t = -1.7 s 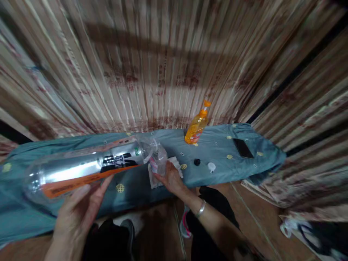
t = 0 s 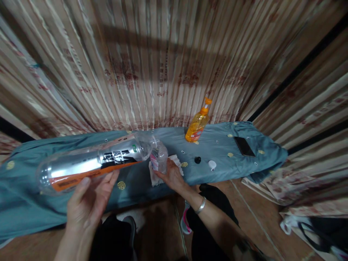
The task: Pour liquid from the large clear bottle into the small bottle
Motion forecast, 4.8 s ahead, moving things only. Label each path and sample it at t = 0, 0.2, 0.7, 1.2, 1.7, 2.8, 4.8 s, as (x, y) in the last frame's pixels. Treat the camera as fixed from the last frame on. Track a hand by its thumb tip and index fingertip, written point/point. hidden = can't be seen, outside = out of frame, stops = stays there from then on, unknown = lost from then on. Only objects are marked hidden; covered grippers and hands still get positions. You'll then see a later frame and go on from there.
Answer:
large clear bottle with silver and orange label: (94, 163) (91, 162) (89, 162) (90, 162) (87, 162) (80, 167) (81, 167)
left hand: (94, 174)/(93, 172) (91, 173)/(91, 168) (87, 173)/(87, 169) (90, 172)/(87, 169) (88, 173)/(82, 177) (86, 177)/(84, 174) (80, 177)/(78, 168)

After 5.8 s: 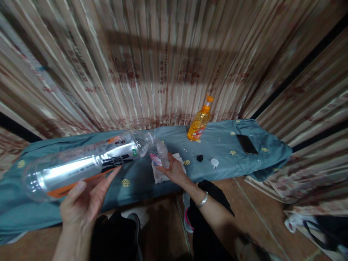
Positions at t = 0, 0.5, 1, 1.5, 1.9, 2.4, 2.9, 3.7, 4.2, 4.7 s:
left hand: (91, 176)/(89, 161) (93, 176)/(89, 162) (96, 177)/(89, 162) (98, 177)/(90, 161) (98, 178)/(90, 161) (98, 178)/(89, 162) (99, 178)/(88, 165) (99, 181)/(88, 171) (98, 181)/(87, 168) (98, 181)/(86, 168)

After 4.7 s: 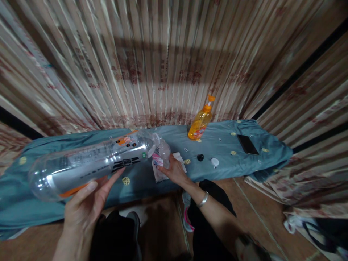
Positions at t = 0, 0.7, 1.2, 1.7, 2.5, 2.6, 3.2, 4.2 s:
left hand: (99, 177)/(88, 165) (100, 177)/(88, 164) (100, 177)/(90, 163) (101, 176)/(92, 163) (102, 176)/(91, 161) (102, 176)/(91, 161) (103, 176)/(92, 160) (102, 174)/(94, 157)

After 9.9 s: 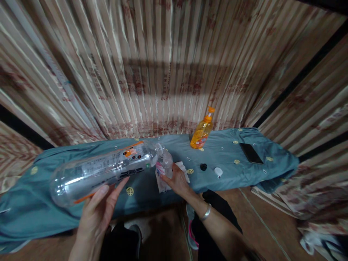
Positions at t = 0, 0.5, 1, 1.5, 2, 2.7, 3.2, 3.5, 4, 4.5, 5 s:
left hand: (111, 180)/(106, 175) (111, 180)/(104, 181) (111, 182)/(104, 185) (112, 181)/(106, 179) (112, 182)/(105, 186) (113, 182)/(107, 183) (113, 181)/(106, 183) (114, 182)/(107, 183) (115, 181)/(107, 182) stops

